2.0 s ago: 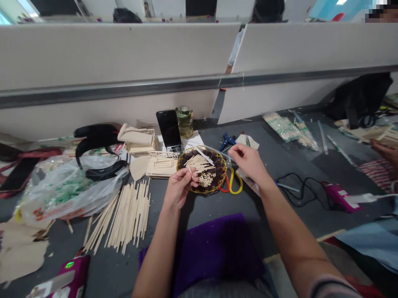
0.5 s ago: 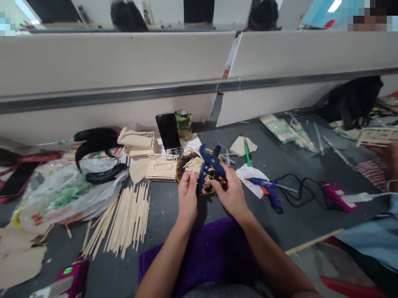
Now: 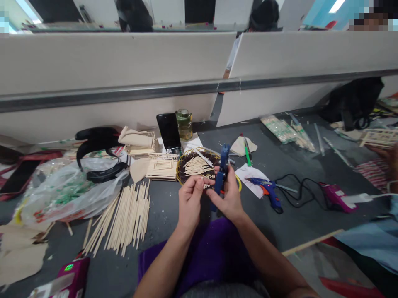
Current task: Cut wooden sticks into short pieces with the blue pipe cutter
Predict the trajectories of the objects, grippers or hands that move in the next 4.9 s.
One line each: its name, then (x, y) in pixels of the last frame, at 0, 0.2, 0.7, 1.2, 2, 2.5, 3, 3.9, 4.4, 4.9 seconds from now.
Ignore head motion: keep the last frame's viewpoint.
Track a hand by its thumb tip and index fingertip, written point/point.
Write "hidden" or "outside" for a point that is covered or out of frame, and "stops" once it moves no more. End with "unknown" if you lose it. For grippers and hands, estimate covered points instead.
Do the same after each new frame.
blue pipe cutter: (223, 170) (246, 168) (214, 186) (211, 186) (213, 194) (212, 199) (209, 197) (218, 196) (212, 197) (212, 198)
short wooden stick piece: (203, 178) (194, 172) (200, 175) (202, 177) hidden hidden hidden (200, 182) (204, 186) (206, 186)
left hand: (203, 177)/(206, 183) (197, 174)/(197, 175) (200, 177)/(201, 177) (203, 183)/(207, 184) (204, 188)/(210, 193) (204, 190)/(206, 196) (202, 188)/(203, 194) (201, 183)/(202, 184) (204, 184)/(203, 186) (209, 191)/(209, 193)
right hand: (209, 187)/(223, 161) (231, 189)/(229, 172) (219, 196)/(217, 182) (216, 195)/(215, 179) (216, 205)/(214, 189) (212, 207)/(213, 206) (211, 206)/(211, 204) (215, 208)/(214, 204) (219, 207)/(218, 190) (219, 208)/(219, 189)

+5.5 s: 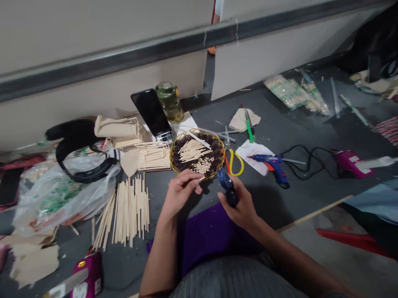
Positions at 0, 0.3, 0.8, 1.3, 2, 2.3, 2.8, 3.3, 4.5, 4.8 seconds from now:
blue pipe cutter: (227, 186) (231, 174) (212, 189) (211, 189) (211, 187) (211, 185) (212, 190) (210, 186) (214, 190) (215, 189)
left hand: (201, 180)/(204, 177) (206, 182)/(206, 181) (205, 184)/(203, 188) (206, 184)/(204, 188) (204, 179)/(201, 184) (203, 178)/(202, 187) (202, 183)/(199, 199) (201, 179)/(199, 191) (208, 181)/(198, 189) (208, 178)/(201, 189)
right hand: (222, 193)/(222, 181) (220, 188)/(219, 183) (219, 197)/(216, 179) (217, 197)/(214, 181) (214, 195)/(214, 192) (215, 194)/(216, 194) (216, 199)/(215, 197) (214, 196)/(215, 195) (217, 201)/(215, 197) (217, 199)/(215, 195)

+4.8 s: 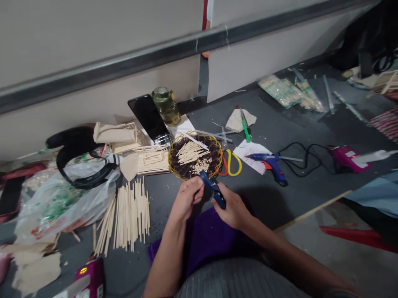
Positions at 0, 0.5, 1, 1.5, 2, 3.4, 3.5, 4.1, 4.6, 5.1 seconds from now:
blue pipe cutter: (213, 190) (212, 189) (211, 187) (210, 186) (209, 184) (220, 177) (222, 177) (215, 204) stops
short wooden stick piece: hidden hidden hidden hidden hidden (183, 166) (184, 165) (180, 167) (163, 161) (168, 165)
left hand: (205, 179)/(200, 190) (206, 178)/(196, 190) (203, 177)/(195, 189) (203, 174)/(196, 187) (202, 175)/(195, 187) (185, 169)/(187, 171) (185, 167)/(188, 168) (182, 169)/(183, 164) (165, 163)/(166, 156) (168, 166)/(168, 164)
right hand: (216, 200)/(214, 195) (216, 200)/(213, 195) (212, 194)/(213, 194) (212, 194)/(214, 194) (210, 192)/(210, 192) (217, 197)/(208, 186) (220, 197)/(210, 187) (216, 217)/(210, 199) (190, 164)/(188, 166) (189, 164)/(190, 166)

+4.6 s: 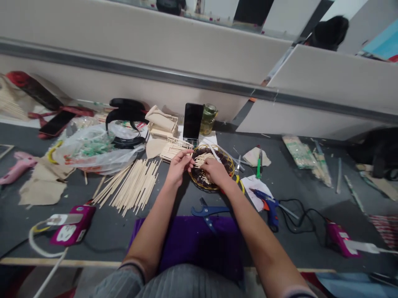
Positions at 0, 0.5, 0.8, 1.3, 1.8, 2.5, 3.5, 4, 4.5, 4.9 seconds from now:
short wooden stick piece: (192, 154) (193, 159) (196, 161) (196, 161) (195, 162) (198, 164) (207, 169) (209, 172) stops
tiny wooden stick piece: hidden hidden hidden hidden hidden hidden (231, 172) (212, 172) stops
left hand: (194, 156)/(194, 152) (194, 159)/(192, 158) (198, 164)/(196, 162) (198, 164)/(197, 163) (197, 164)/(196, 162) (200, 170)/(199, 163) (208, 173)/(206, 170) (211, 176)/(208, 174) stops
right hand: (204, 169)/(201, 170) (203, 169)/(201, 170) (206, 166)/(206, 168) (203, 170)/(201, 170) (212, 173)/(210, 175) (207, 166)/(203, 166) (232, 173)/(232, 179) (214, 173)/(212, 175) stops

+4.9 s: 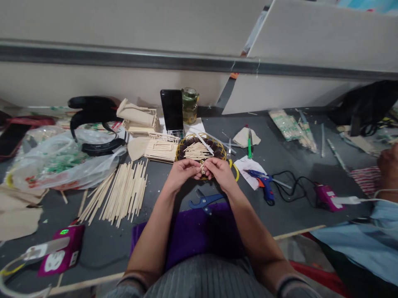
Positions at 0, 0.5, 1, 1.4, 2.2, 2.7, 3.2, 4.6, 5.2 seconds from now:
blue pipe cutter: (205, 202) (205, 202) (205, 202) (205, 202) (205, 202) (205, 202) (205, 202) (212, 184) (207, 189)
short wooden stick piece: (201, 165) (201, 166) (201, 167) (196, 162) (188, 161) (187, 158) (186, 161) (200, 171) (203, 176)
tiny wooden stick piece: (203, 164) (203, 164) (203, 166) (207, 163) (199, 172) hidden hidden hidden hidden
left hand: (203, 169)/(199, 167) (205, 169)/(201, 168) (205, 169)/(200, 168) (199, 160)/(198, 165) (186, 164)/(189, 162) (185, 160)/(186, 160) (186, 163)/(188, 161) (200, 172)/(200, 171) (203, 180)/(204, 185)
right hand: (204, 161)/(203, 166) (203, 164)/(203, 167) (203, 165)/(203, 169) (208, 161)/(207, 164) (202, 175)/(198, 171) (195, 181)/(196, 184) (215, 222)/(215, 202) (214, 201)/(215, 184) (214, 203)/(213, 184)

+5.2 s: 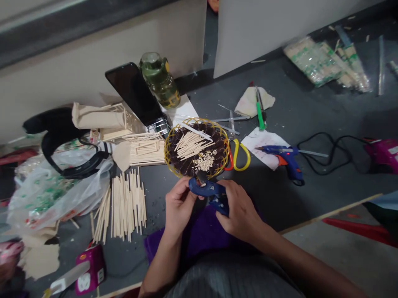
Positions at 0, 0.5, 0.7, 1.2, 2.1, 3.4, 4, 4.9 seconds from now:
blue pipe cutter: (210, 192) (210, 195) (210, 195) (208, 193) (213, 189) (219, 195) (213, 196) (225, 192)
left hand: (199, 187)/(201, 193) (201, 189)/(202, 199) (201, 188)/(202, 199) (199, 184)/(200, 197) (202, 186)/(205, 194) (196, 185)/(201, 193) (196, 185)/(202, 190) (198, 183)/(200, 180)
right hand: (222, 206)/(216, 184) (219, 208)/(214, 185) (217, 207)/(213, 190) (218, 203)/(214, 198) (213, 197)/(215, 197) (221, 203)/(216, 198) (220, 203)/(218, 200) (222, 202)/(220, 198)

